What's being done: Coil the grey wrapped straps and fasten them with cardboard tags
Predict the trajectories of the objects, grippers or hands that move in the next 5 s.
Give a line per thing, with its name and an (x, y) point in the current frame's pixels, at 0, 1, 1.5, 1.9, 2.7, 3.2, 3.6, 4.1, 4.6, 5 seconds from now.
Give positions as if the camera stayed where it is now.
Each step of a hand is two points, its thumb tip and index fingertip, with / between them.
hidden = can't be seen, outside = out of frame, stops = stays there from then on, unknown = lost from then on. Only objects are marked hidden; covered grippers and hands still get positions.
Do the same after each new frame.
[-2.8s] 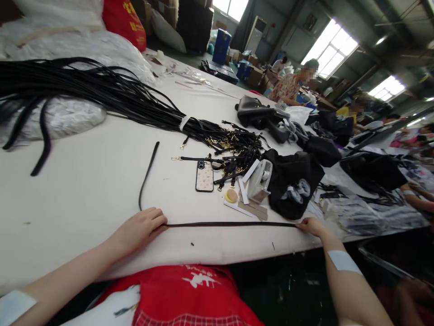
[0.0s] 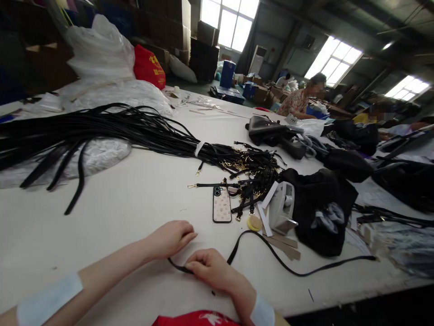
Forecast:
long black strap: (261, 237) (256, 238) (252, 246) (251, 242) (260, 253) (252, 261) (257, 265) (257, 264) (259, 264) (267, 273)
short black strap with gold clasp: hidden (153, 235) (121, 247) (103, 272) (111, 308) (198, 270) (196, 267) (195, 269) (198, 263) (199, 265)
left hand: (196, 235)/(189, 244) (152, 237)/(144, 242) (174, 236)/(173, 234) (165, 237)/(176, 225) (199, 257)/(203, 258) (199, 282)/(215, 266) (205, 271)/(214, 267) (202, 278)/(217, 263) (204, 271)/(217, 260) (204, 273)/(216, 260)
right hand: (185, 270)/(184, 275) (190, 270)/(188, 278) (195, 245)/(194, 256) (198, 244)/(196, 259) (202, 260)/(199, 245) (244, 253)/(228, 250) (236, 256)/(228, 253) (235, 252)/(228, 250) (236, 253)/(228, 252) (235, 260)/(226, 259)

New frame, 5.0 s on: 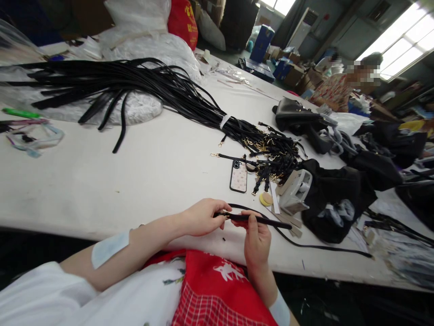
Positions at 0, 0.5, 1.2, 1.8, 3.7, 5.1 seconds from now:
long black strap: (278, 231) (273, 223) (283, 233) (286, 236) (262, 225) (266, 216)
short black strap with gold clasp: (219, 214) (164, 219) (221, 218) (221, 215) (209, 235) (219, 227)
left hand: (223, 219)/(232, 214) (222, 220)/(232, 219) (230, 225)/(233, 221) (233, 225)/(237, 218) (209, 249)/(211, 243) (226, 242)/(226, 232)
right hand: (251, 216)/(242, 215) (246, 222)/(235, 221) (253, 217)/(247, 229) (248, 217)/(245, 224) (227, 241)/(218, 242) (226, 231)/(231, 245)

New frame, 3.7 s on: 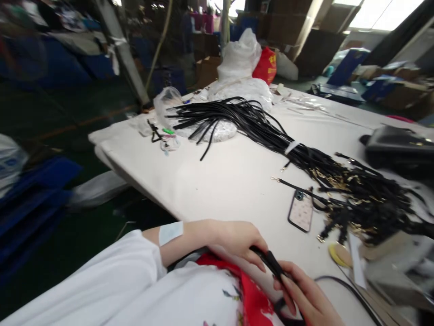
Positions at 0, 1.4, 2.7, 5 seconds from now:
long black strap: (339, 282) (352, 286) (301, 253) (248, 230)
short black strap with gold clasp: (264, 257) (275, 256) (216, 193) (200, 172)
phone in pink case: hidden hidden (299, 203) (314, 229)
left hand: (264, 272)/(265, 267) (284, 276)/(283, 264) (245, 212)/(250, 202) (223, 179)/(227, 172)
right hand: (285, 276)/(272, 271) (284, 264)/(287, 285) (294, 202)/(306, 199) (279, 236)/(274, 227)

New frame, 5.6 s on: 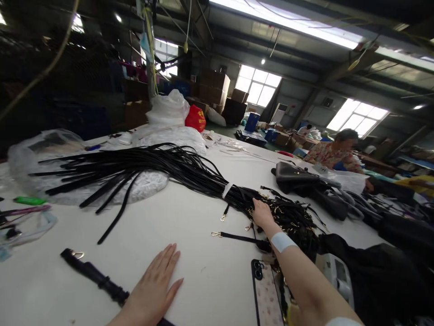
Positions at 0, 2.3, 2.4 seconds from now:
right hand: (253, 210)/(251, 202) outside outside

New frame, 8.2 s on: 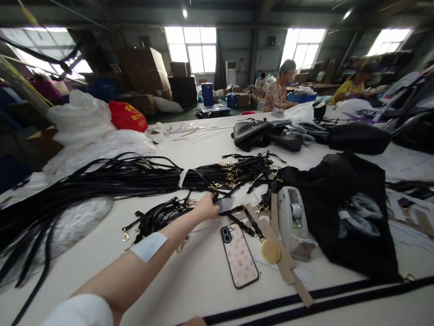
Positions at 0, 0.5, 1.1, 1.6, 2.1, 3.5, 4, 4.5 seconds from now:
short black strap with gold clasp: (216, 199) (254, 148) (143, 257) outside outside outside outside outside
left hand: (219, 207)/(216, 204) (258, 159)/(251, 159) (154, 255)/(144, 264) outside outside outside outside outside

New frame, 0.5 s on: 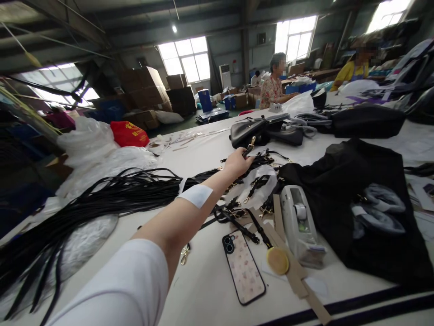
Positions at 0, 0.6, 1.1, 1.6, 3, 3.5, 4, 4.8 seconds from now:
short black strap with gold clasp: (248, 149) (133, 280) outside outside outside outside outside outside
brown cardboard strips: (298, 276) (298, 276) (298, 276) (298, 276) (298, 276) (298, 276) (294, 273) (279, 253)
left hand: (253, 160)/(247, 161) (144, 277)/(135, 287) outside outside outside outside outside outside

